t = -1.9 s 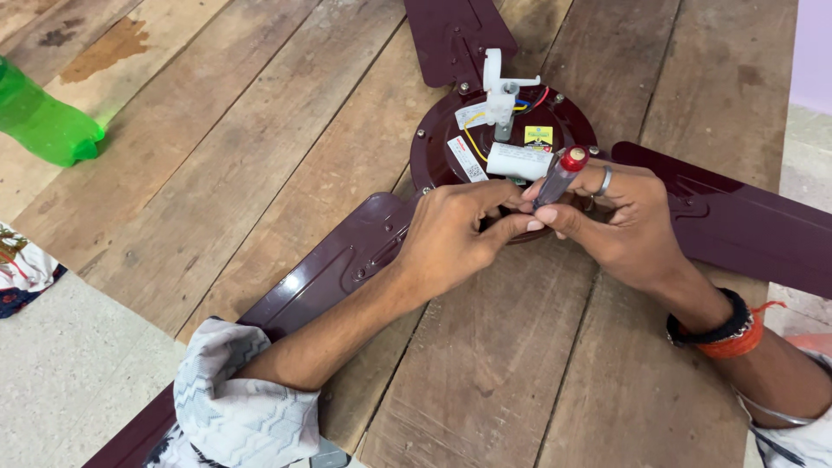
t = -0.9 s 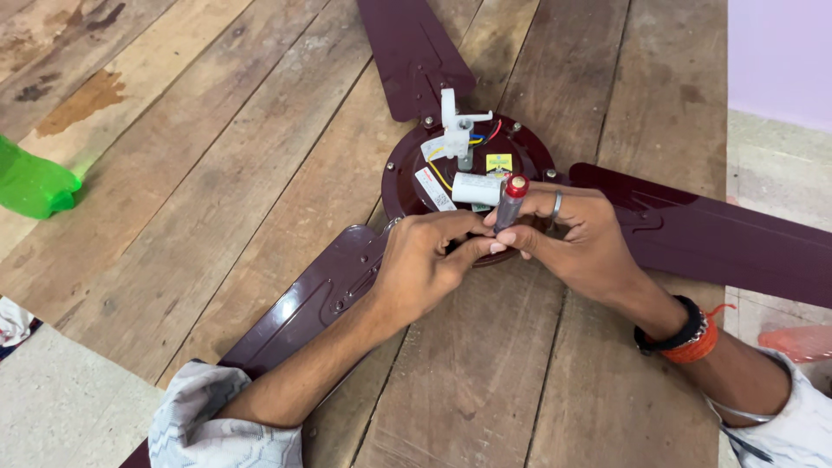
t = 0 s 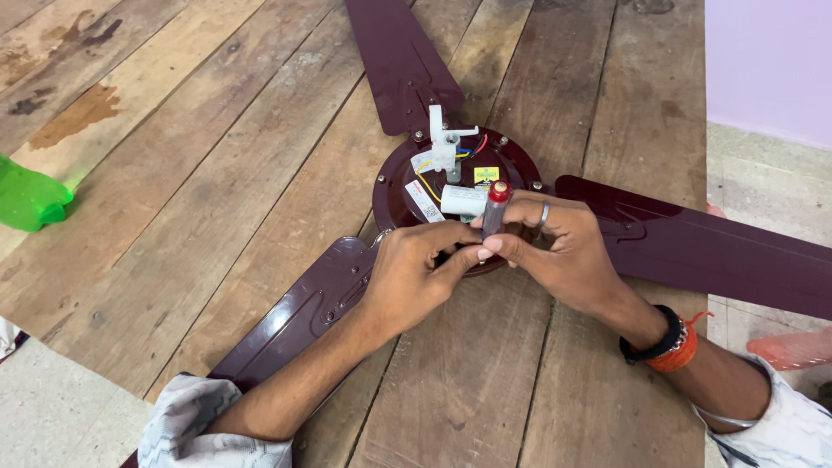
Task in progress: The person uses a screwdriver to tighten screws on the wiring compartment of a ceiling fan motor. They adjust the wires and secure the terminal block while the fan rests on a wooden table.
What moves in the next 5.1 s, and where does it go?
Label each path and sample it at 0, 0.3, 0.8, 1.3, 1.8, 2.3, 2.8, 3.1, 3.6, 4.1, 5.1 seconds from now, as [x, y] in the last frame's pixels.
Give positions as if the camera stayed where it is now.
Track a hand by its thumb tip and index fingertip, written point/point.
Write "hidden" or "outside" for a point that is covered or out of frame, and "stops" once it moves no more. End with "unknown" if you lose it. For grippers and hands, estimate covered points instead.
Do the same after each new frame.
red-capped tester screwdriver: [494, 213] [507, 218] [557, 205] [548, 209] [520, 223] [513, 226] [489, 212] [487, 210] [505, 209] [502, 198] [500, 200]
left hand: [489, 250]/[484, 242] [491, 253]/[484, 245] [451, 216]/[471, 225] [426, 187]/[418, 156] [445, 198]/[426, 141] [447, 199]/[420, 135] [447, 203]/[421, 135] [450, 201]/[421, 134] [450, 205]/[415, 135] stops
right hand: [490, 243]/[484, 227] [487, 246]/[489, 227] [525, 218]/[529, 209] [530, 206]/[517, 193] [503, 226]/[490, 197] [501, 225]/[501, 206] [492, 237]/[485, 217] [499, 233]/[492, 217] [492, 233]/[511, 190] [497, 220]/[518, 188] [520, 235]/[508, 203]

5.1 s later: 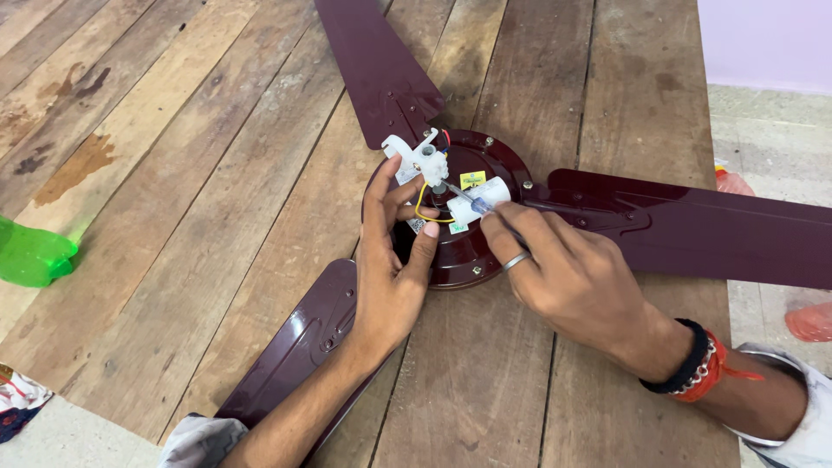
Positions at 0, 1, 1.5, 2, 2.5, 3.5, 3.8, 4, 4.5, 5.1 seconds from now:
red-capped tester screwdriver: [485, 209] [486, 216] [508, 318] [535, 389] [471, 307] [510, 191] [499, 204] [491, 204] [490, 190] [487, 199]
left hand: [437, 223]/[392, 157] [439, 227]/[398, 157] [440, 225]/[397, 155] [436, 225]/[393, 154] [438, 229]/[395, 155] [440, 226]/[396, 156] [438, 227]/[397, 157] [438, 226]/[395, 157] [439, 228]/[394, 158] [452, 242]/[389, 153]
right hand: [511, 243]/[492, 212] [484, 252]/[492, 218] [483, 247]/[486, 215] [471, 376]/[467, 336] [461, 324]/[445, 308] [522, 210]/[560, 200] [504, 227]/[504, 214] [495, 221]/[496, 204] [516, 202]/[498, 186] [497, 214]/[504, 197]

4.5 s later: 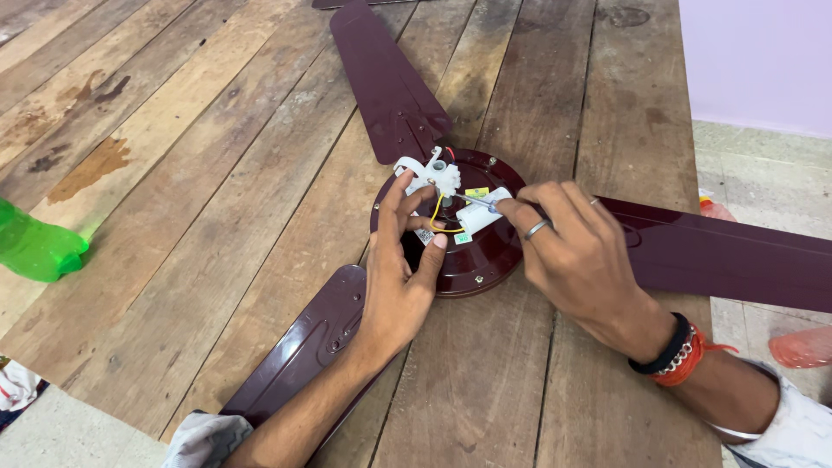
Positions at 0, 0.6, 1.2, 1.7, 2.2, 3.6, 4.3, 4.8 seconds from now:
red-capped tester screwdriver: [494, 205] [491, 213] [504, 195] [507, 186] [501, 190] [499, 195] [509, 205] [488, 207]
left hand: [445, 239]/[406, 171] [456, 252]/[402, 167] [427, 231]/[379, 173] [435, 233]/[380, 169] stops
right hand: [518, 218]/[502, 202] [500, 228]/[507, 212] [516, 206]/[520, 190] [525, 191]/[516, 178] [517, 195]/[508, 185] [506, 201]/[506, 189] [505, 205]/[504, 195] [498, 219]/[500, 202]

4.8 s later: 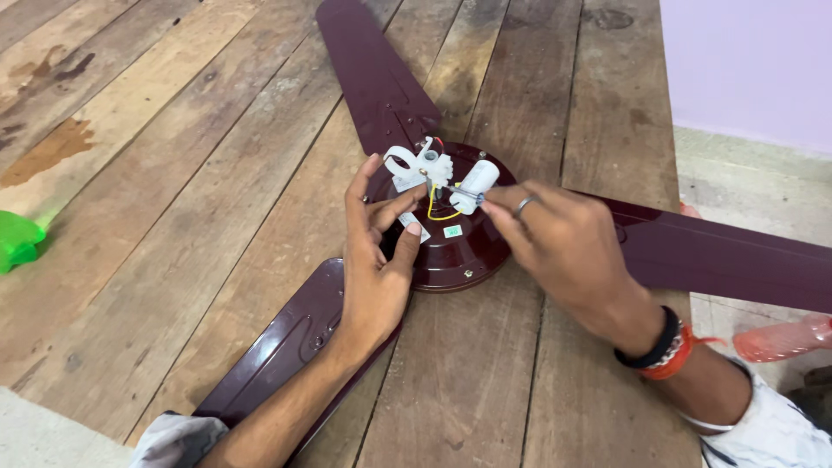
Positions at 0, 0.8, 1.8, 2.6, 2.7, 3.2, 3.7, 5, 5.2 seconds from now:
red-capped tester screwdriver: [478, 199] [461, 205] [467, 204] [472, 204] [472, 208] [472, 216] [471, 211] [484, 217] [482, 214]
left hand: [419, 228]/[374, 160] [430, 229]/[376, 156] [430, 230]/[385, 159] [424, 229]/[387, 159] [425, 229]/[386, 159] [426, 229]/[385, 162] [424, 230]/[385, 162] [427, 229]/[391, 165] [427, 229]/[391, 167]
right hand: [488, 211]/[490, 195] [477, 238]/[467, 208] [473, 216]/[479, 202] [484, 225]/[483, 195] [479, 230]/[484, 195] [473, 251]/[483, 198] [495, 237]/[491, 205] [482, 244]/[491, 198] [492, 233]/[495, 208]

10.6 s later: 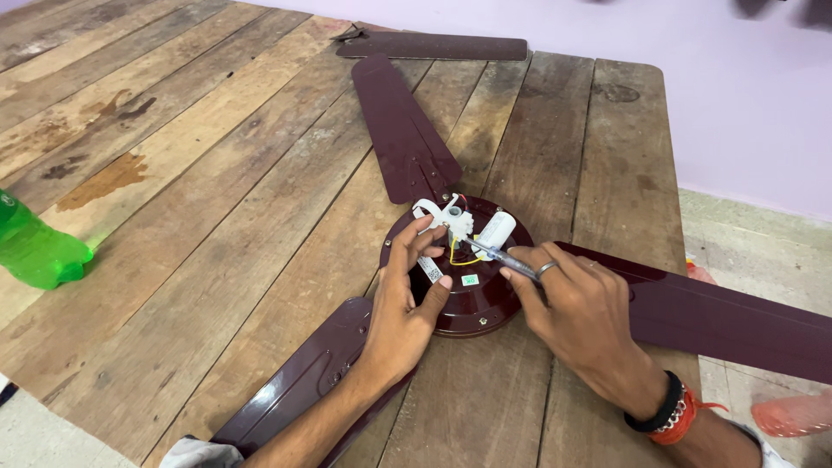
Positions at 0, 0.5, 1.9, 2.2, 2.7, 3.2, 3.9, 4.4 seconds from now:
red-capped tester screwdriver: [506, 260] [505, 263] [479, 258] [484, 255] [484, 258] [498, 268] [498, 257] [505, 273]
left hand: [452, 284]/[429, 218] [452, 286]/[429, 218] [451, 284]/[428, 216] [449, 279]/[425, 219] [438, 273]/[418, 218] stops
right hand: [507, 271]/[517, 255] [512, 272]/[510, 262] [494, 284]/[493, 263] [488, 268]/[497, 251] [503, 279]/[492, 261] [498, 275]/[505, 263] [489, 258]/[511, 269] [507, 278]/[511, 263]

